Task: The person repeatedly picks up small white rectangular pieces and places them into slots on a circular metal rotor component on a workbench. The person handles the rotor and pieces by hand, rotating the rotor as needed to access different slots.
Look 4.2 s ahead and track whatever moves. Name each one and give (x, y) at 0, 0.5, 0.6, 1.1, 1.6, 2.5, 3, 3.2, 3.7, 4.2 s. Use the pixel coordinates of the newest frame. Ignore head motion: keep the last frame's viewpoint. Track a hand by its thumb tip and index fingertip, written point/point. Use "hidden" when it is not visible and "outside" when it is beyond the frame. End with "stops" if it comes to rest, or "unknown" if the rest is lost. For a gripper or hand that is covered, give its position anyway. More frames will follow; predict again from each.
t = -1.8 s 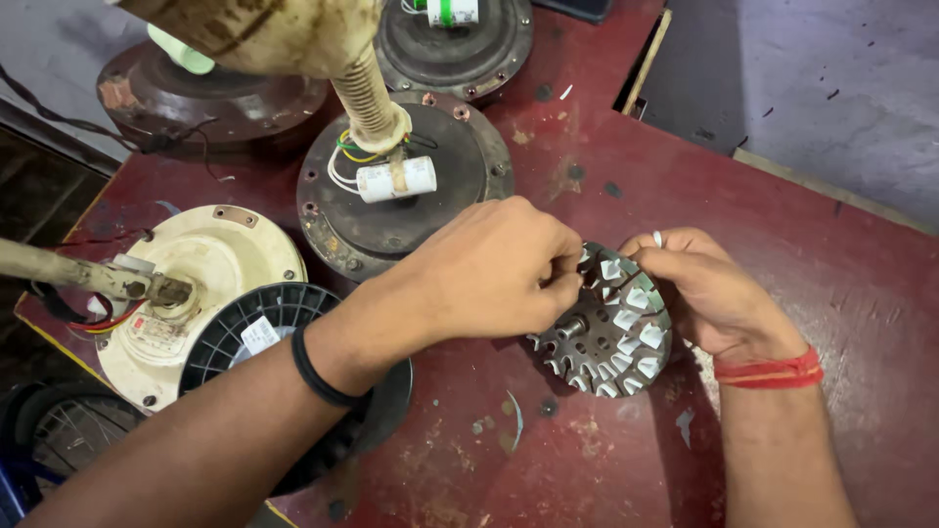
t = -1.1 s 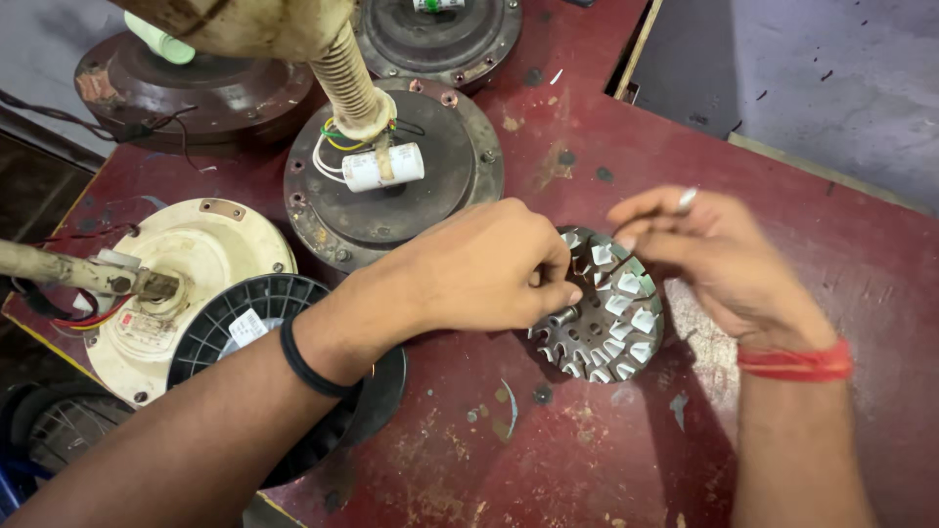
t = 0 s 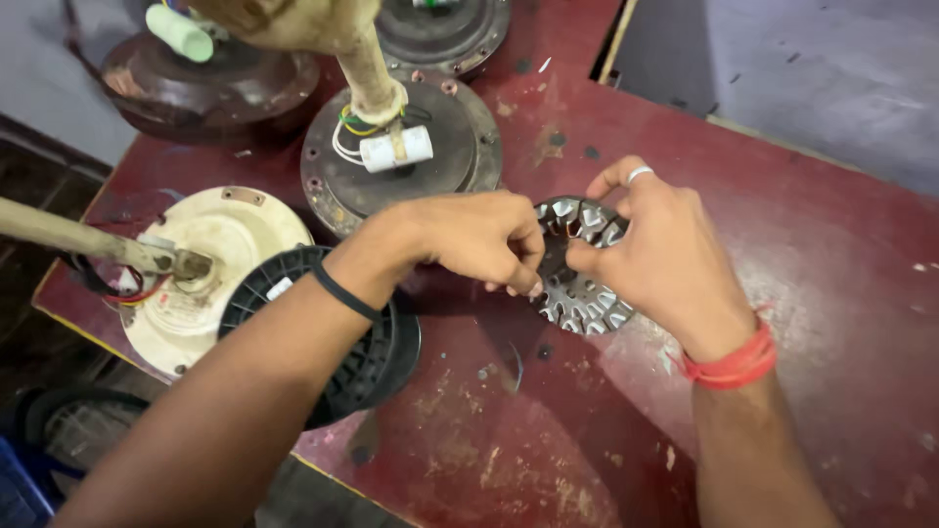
round slotted metal rotor with white inserts: (581, 265) (578, 271) (577, 272) (566, 264) (555, 270) (558, 285) (566, 273) stops
black plastic wire spool: (311, 334) (311, 334) (311, 334) (311, 334) (311, 334) (330, 323) (355, 321) (334, 324) (318, 336) (306, 338)
left hand: (530, 292)/(508, 291) (544, 291)/(531, 299) (539, 300)/(528, 309) (514, 314)/(514, 318) (496, 284)/(476, 235) (332, 424)/(389, 264) (400, 395)/(398, 222) (365, 414)/(440, 270) (378, 378)/(325, 229) (529, 314)/(535, 273)
right hand: (577, 251)/(603, 196) (572, 253)/(603, 202) (574, 253)/(597, 205) (566, 244)/(592, 201) (558, 252)/(583, 199) (562, 276)/(561, 254) (579, 274)/(576, 248) (577, 278)/(573, 250) (579, 276)/(573, 250) (593, 248)/(590, 233)

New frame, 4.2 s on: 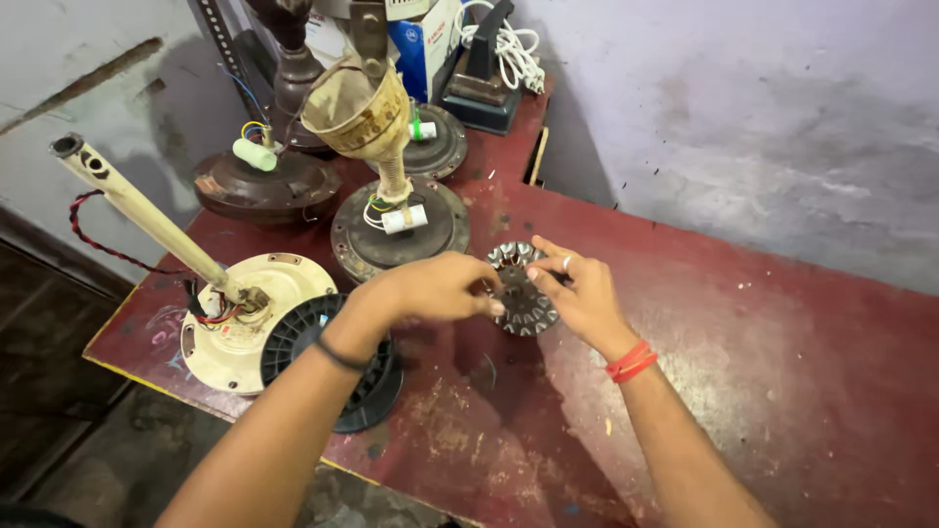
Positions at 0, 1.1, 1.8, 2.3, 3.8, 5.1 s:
left hand: (499, 313)/(501, 292) (520, 242)/(516, 263) (532, 262)/(514, 264) (530, 271)/(511, 267) (525, 266)/(501, 294) (521, 265)/(512, 281)
right hand: (538, 275)/(535, 268) (546, 269)/(544, 225) (537, 279)/(544, 235) (544, 279)/(552, 244) (542, 291)/(538, 266) (529, 267)/(542, 255)

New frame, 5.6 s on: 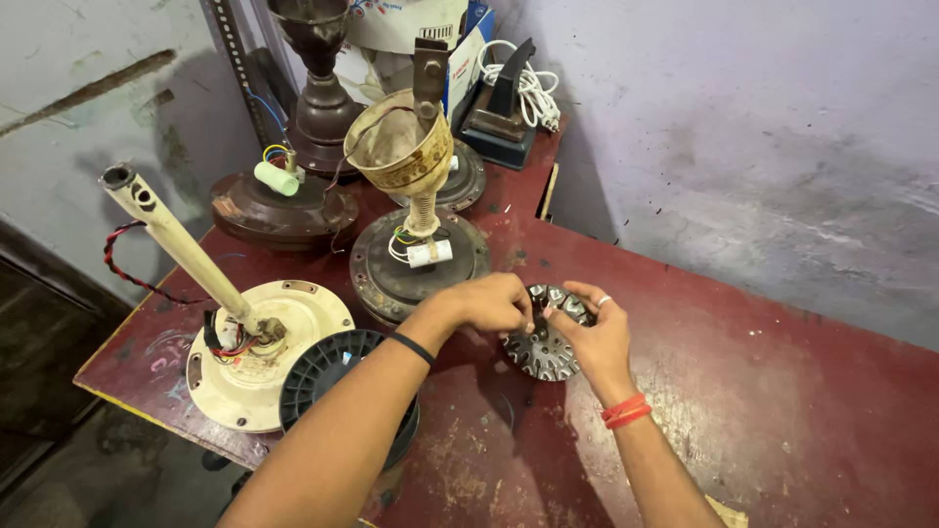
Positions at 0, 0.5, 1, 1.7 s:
left hand: (522, 327)/(522, 332) (518, 347)/(517, 351) (509, 369)/(506, 374) (516, 358)/(515, 365)
right hand: (551, 313)/(565, 288) (548, 314)/(553, 310) (548, 317)/(574, 285) (540, 339)/(540, 322)

